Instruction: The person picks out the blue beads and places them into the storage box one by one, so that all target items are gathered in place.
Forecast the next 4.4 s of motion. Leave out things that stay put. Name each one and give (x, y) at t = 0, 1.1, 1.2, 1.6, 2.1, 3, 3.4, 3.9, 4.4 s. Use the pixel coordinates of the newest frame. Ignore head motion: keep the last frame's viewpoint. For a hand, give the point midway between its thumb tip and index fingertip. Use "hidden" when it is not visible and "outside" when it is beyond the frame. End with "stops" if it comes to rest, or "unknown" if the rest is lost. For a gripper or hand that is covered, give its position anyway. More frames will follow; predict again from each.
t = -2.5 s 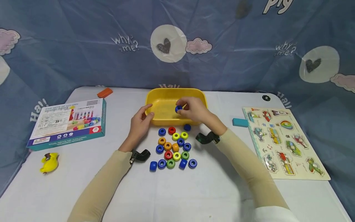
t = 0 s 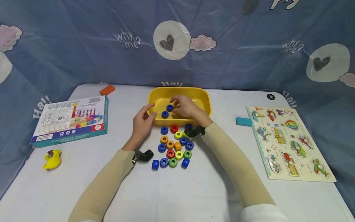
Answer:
blue bead: (155, 165) (155, 166) (156, 166) (156, 161) (188, 109) (190, 103) stops
blue bead: (164, 130) (164, 130) (164, 130) (164, 130) (164, 130) (164, 130) (167, 133) (167, 127) (177, 111)
right hand: (167, 107) (151, 170) (151, 170) (150, 160) (182, 110) (166, 129) (161, 135) (162, 128) (172, 111)

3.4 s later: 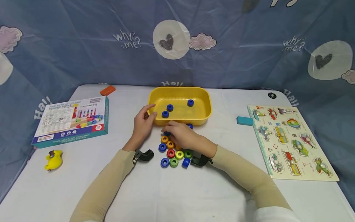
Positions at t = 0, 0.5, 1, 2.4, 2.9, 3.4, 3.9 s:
blue bead: (167, 133) (167, 127) (178, 111) stops
blue bead: (190, 126) (190, 126) (190, 126) hidden (195, 120) (181, 106) (175, 103)
right hand: (162, 135) (162, 128) (172, 110) (187, 135) (188, 124) (180, 109) (177, 110)

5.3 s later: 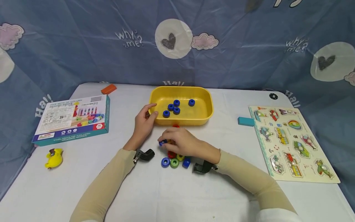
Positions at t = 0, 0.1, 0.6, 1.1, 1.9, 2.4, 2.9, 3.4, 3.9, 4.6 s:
blue bead: (163, 142) (166, 136) (188, 107) (185, 110) stops
blue bead: (191, 146) (191, 146) (191, 146) (191, 146) (191, 146) (196, 105) (193, 110) stops
blue bead: (184, 142) (184, 142) (184, 142) (184, 142) (184, 142) (184, 142) (184, 142) (184, 142) (183, 141) (186, 111)
right hand: (158, 144) (160, 138) (182, 107) (181, 108) (187, 148) (192, 108) (188, 108) (181, 135) (177, 145) (180, 113)

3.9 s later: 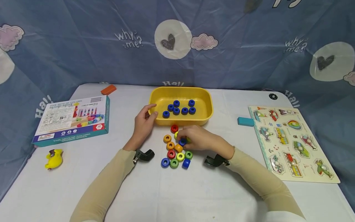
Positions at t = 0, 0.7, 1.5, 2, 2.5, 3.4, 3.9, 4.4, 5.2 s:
blue bead: (183, 141) (185, 111) (182, 117) stops
blue bead: (186, 163) (186, 163) (186, 163) (186, 163) (186, 165) (192, 110) (189, 116) stops
right hand: (177, 145) (179, 114) (179, 109) (181, 152) (181, 169) (187, 114) (187, 117) (181, 115) (159, 167)

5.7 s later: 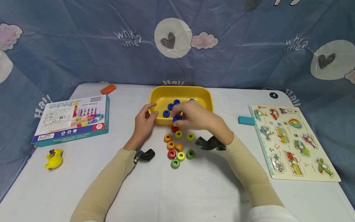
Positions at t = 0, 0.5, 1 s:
blue bead: (177, 118) (197, 107) (196, 110)
right hand: (169, 123) (191, 111) (192, 113)

